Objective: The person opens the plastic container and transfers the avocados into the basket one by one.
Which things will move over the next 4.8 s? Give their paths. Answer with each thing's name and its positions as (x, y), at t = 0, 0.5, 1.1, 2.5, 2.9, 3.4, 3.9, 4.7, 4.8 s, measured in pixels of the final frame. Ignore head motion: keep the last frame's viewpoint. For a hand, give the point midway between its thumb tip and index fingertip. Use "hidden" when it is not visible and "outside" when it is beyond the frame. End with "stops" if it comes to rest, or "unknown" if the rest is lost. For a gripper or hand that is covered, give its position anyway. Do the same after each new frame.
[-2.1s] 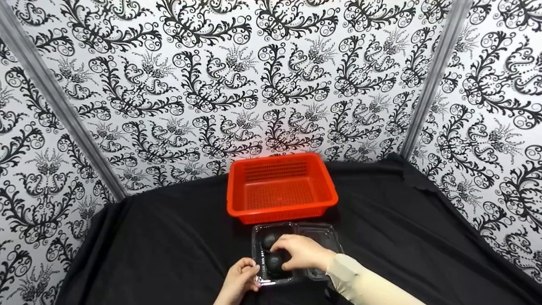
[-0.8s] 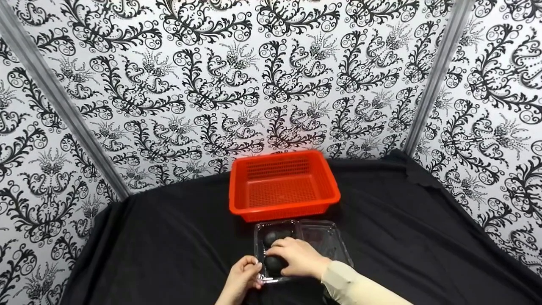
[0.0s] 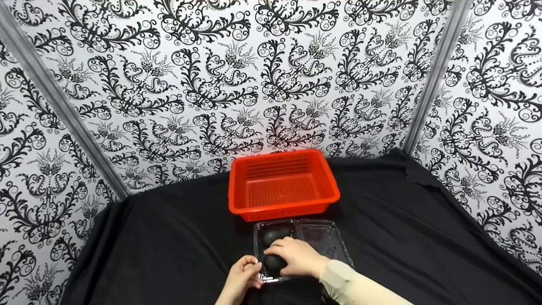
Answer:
dark avocado: (274, 263) (273, 264) (274, 265) (278, 261) (279, 261) (279, 260) (280, 258) stops

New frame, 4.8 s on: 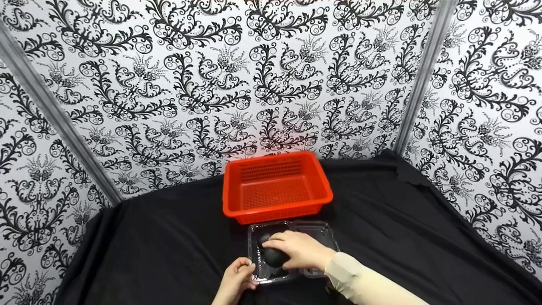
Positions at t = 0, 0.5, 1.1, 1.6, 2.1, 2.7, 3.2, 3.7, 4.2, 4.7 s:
dark avocado: (275, 256) (275, 254) (276, 251) (279, 248) (282, 246) (284, 244) (289, 242) (293, 239) (295, 236) (295, 232)
right hand: (276, 259) (275, 257) (276, 254) (279, 251) (281, 249) (285, 246) (289, 242) (292, 240) (295, 237) (295, 234)

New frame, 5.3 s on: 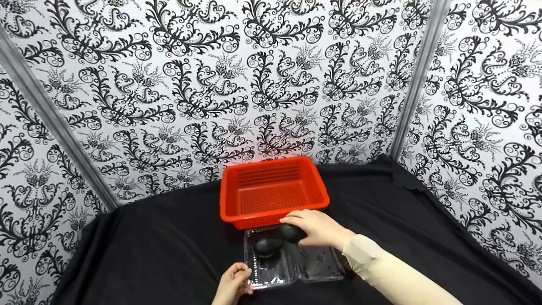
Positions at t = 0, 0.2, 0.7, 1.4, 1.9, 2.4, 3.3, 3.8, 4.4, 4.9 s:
dark avocado: (292, 232) (292, 231) (292, 225) (294, 218) (297, 213) (299, 209) (302, 200) (300, 197) (297, 192) (296, 191)
right hand: (291, 234) (291, 232) (292, 227) (294, 219) (296, 214) (299, 211) (302, 202) (299, 199) (296, 194) (296, 192)

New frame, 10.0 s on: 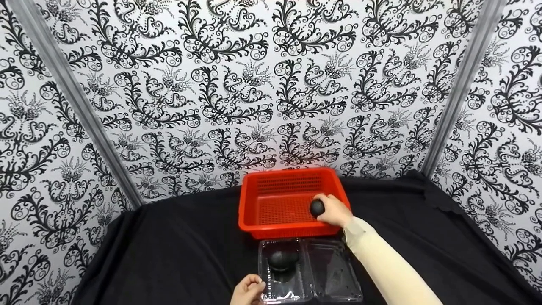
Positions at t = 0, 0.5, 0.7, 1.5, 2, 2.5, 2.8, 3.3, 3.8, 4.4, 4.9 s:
right hand: (318, 211) (318, 211) (319, 212) (320, 218) (319, 216) (316, 213) (318, 213) (315, 215) (303, 220) (289, 228) (280, 245)

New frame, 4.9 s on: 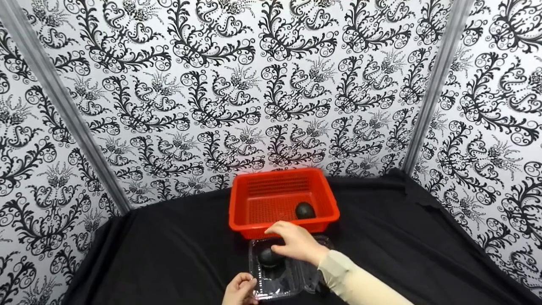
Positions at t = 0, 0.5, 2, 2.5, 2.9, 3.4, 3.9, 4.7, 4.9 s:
right hand: (270, 242) (270, 251) (266, 261) stops

